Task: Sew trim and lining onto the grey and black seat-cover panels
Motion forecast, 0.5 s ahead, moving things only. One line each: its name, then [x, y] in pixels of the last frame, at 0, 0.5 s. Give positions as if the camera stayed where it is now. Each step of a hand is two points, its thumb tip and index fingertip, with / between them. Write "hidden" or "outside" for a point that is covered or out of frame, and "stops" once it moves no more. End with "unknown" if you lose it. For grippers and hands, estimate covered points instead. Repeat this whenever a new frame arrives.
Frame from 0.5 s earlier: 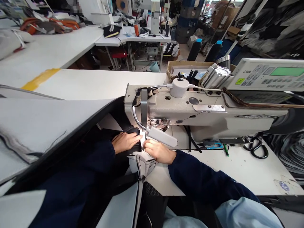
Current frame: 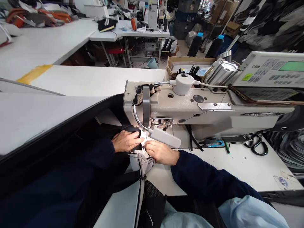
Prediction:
right hand: [147, 152]/[147, 156] [146, 145]/[141, 146]

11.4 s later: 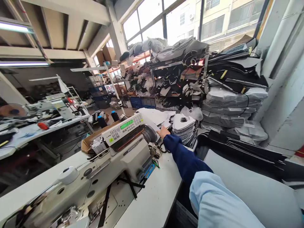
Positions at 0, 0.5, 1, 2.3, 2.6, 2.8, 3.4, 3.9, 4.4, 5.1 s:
long grey lining panel: [154, 118] [121, 193] hidden hidden hidden hidden hidden hidden hidden outside

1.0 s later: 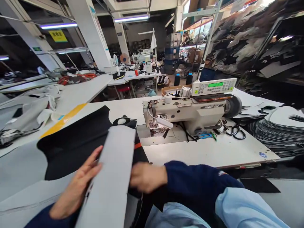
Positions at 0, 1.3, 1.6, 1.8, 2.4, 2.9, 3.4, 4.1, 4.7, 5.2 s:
grey and black seat cover with orange trim: [64, 165] hidden [87, 173] [88, 171] [88, 166] [91, 167] [94, 165] [103, 160] [104, 161] [100, 164]
long grey lining panel: [110, 177] [117, 201] [134, 185] [134, 181] [126, 177] [130, 179] [134, 181] [145, 171] [148, 170] [147, 174]
left hand: [106, 162]/[104, 148] [134, 150]/[139, 141] [143, 151]/[142, 154] [142, 142]/[141, 144] [137, 134]/[135, 134] [138, 138]/[137, 138] [141, 138]/[138, 139] [148, 133]/[146, 135] [151, 136]/[150, 134] [154, 146]/[153, 143]

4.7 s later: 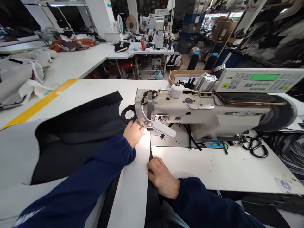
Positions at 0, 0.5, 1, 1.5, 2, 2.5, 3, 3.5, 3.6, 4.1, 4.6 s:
grey and black seat cover with orange trim: [74, 168] [70, 169] [76, 166] [85, 155] [85, 155] [85, 155] [85, 155] [85, 155] [85, 155] [86, 151] [90, 150]
long grey lining panel: [134, 177] [132, 181] [136, 170] [133, 167] stops
short black trim strip: hidden [164, 134] [164, 134] [163, 135] [179, 141] [161, 161] [159, 163] [151, 146] [150, 141] [148, 134] hidden
left hand: [146, 134]/[144, 130] [147, 148]/[147, 142] [152, 164]/[154, 152] [147, 171]/[153, 161] [156, 156]/[160, 151] [158, 156]/[158, 158] [159, 159]/[154, 166] [147, 145]/[146, 149] [145, 139]/[144, 143] [143, 132]/[143, 136] [143, 128]/[143, 130]
right hand: [150, 173]/[147, 175] [148, 176]/[141, 169] [162, 147]/[159, 144] [165, 135]/[167, 138] [183, 143]/[178, 143] [167, 163]/[166, 167] [164, 157]/[164, 161] [157, 158]/[153, 156] [156, 162]/[150, 157] [148, 163]/[142, 159] [147, 165]/[142, 159]

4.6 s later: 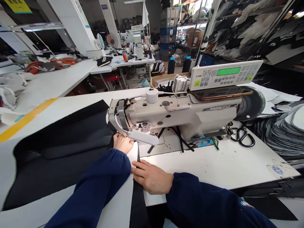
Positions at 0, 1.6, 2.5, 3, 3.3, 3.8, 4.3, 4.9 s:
grey and black seat cover with orange trim: [64, 181] [48, 198] [52, 188] [50, 186] [51, 180] [55, 171] [54, 167] [58, 165]
long grey lining panel: [123, 187] [121, 191] [124, 181] [124, 176] [125, 170] [126, 154] [126, 153] [126, 156]
left hand: [131, 139]/[132, 142] [132, 170]/[134, 154] [132, 177]/[134, 178] [135, 177]/[141, 174] [136, 166]/[140, 164] [135, 153]/[138, 151] [127, 174]/[136, 166] [129, 180]/[140, 172]
right hand: [138, 182]/[133, 176] [135, 223]/[132, 216] [132, 211]/[127, 202] unknown

